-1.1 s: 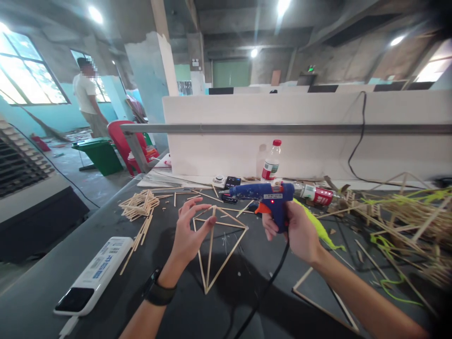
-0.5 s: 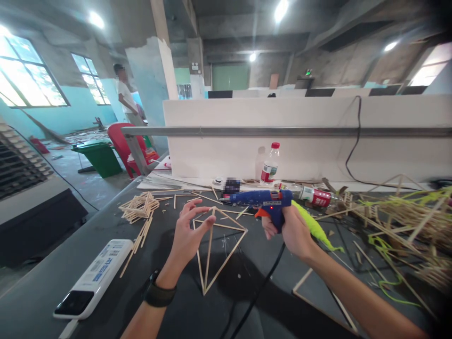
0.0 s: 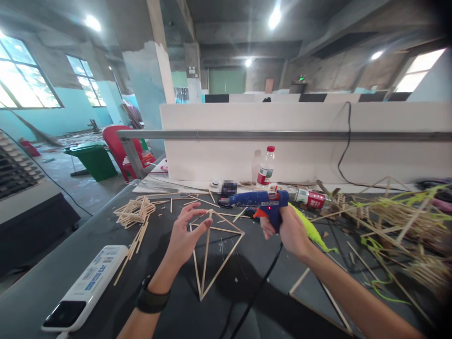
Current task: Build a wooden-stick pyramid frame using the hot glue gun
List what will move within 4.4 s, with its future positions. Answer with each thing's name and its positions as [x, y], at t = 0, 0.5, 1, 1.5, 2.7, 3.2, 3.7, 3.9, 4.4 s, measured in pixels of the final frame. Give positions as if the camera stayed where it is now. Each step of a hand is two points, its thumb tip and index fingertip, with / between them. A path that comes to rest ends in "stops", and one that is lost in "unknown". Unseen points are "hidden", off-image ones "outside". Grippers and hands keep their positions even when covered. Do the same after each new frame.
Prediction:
blue hot glue gun: [263, 202] [268, 201] [271, 196] [282, 191] [270, 199] [266, 205] [287, 181] [288, 179] [307, 200]
wooden-stick pyramid frame: [212, 245] [214, 244] [214, 245] [213, 244] [210, 215] [220, 227] [236, 211] [237, 207] [212, 205]
left hand: [211, 219]/[208, 214] [210, 220]/[207, 215] [210, 218]/[206, 205] [200, 224]/[199, 220] [193, 214]/[190, 213] [205, 223]/[205, 229] [206, 225]/[212, 216] [206, 225]/[212, 218] [189, 202]/[190, 201]
right hand: [276, 197]/[271, 225] [281, 194]/[277, 224] [282, 196]/[281, 225] [291, 193]/[291, 223] [248, 217]/[253, 217] [246, 222]/[247, 220] [260, 202]/[280, 208] [262, 201]/[281, 207] [290, 211]/[292, 231]

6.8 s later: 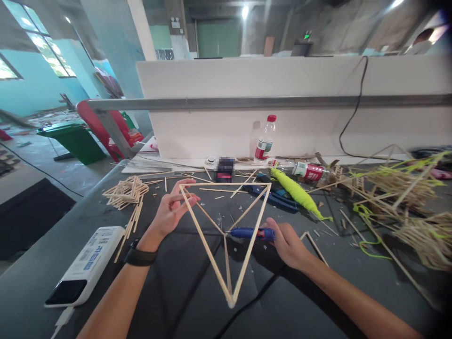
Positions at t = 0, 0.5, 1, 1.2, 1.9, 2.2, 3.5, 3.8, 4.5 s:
right hand: [267, 220]/[268, 243] [267, 222]/[272, 244] [267, 222]/[269, 243] [267, 222]/[272, 245] [268, 223]/[261, 243] [266, 225]/[258, 242] [267, 223]/[267, 246] [271, 222]/[270, 244] unknown

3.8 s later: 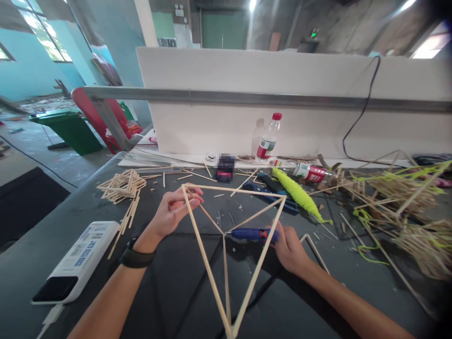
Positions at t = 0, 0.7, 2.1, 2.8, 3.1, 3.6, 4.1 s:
wooden-stick pyramid frame: [231, 239] [228, 237] [225, 232] [226, 234] [224, 234] [224, 234] [227, 231]

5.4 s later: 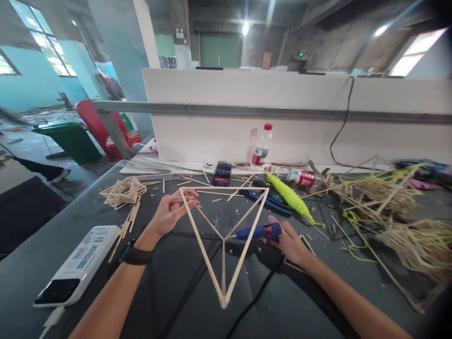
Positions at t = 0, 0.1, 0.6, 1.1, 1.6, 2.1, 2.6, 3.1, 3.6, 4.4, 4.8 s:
blue hot glue gun: [266, 228] [267, 227] [282, 214] [280, 214] [279, 215] [277, 216] [277, 215] [277, 215] [277, 215] [282, 206] [280, 206]
wooden-stick pyramid frame: [224, 231] [224, 231] [220, 225] [218, 224] [224, 228] [231, 216] [226, 198] [226, 198] [227, 198] [228, 199] [223, 230]

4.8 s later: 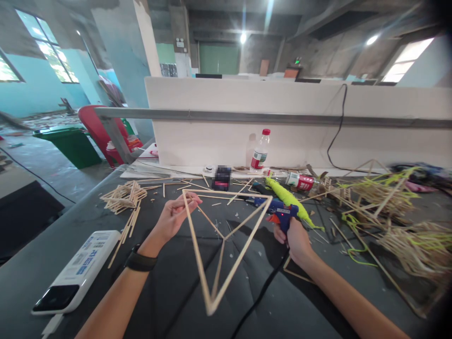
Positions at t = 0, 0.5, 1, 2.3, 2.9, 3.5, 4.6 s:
blue hot glue gun: [280, 210] [278, 209] [278, 210] [279, 210] [279, 210] [279, 210] [291, 208]
wooden-stick pyramid frame: [223, 234] [202, 253] [218, 244] [220, 199] [219, 199] [227, 202] [187, 203]
left hand: [196, 205]/[201, 204] [197, 206]/[202, 206] [198, 206]/[201, 206] [198, 206]/[201, 206] [198, 204]/[201, 203] [198, 204]/[202, 203] [178, 190]/[181, 191]

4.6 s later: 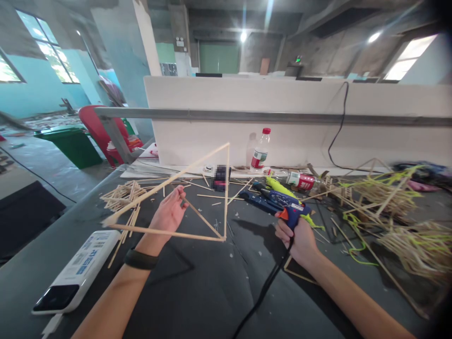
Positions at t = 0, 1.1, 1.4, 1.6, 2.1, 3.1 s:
wooden-stick pyramid frame: [186, 202] [157, 208] [154, 211] [155, 214] [161, 210] [216, 205]

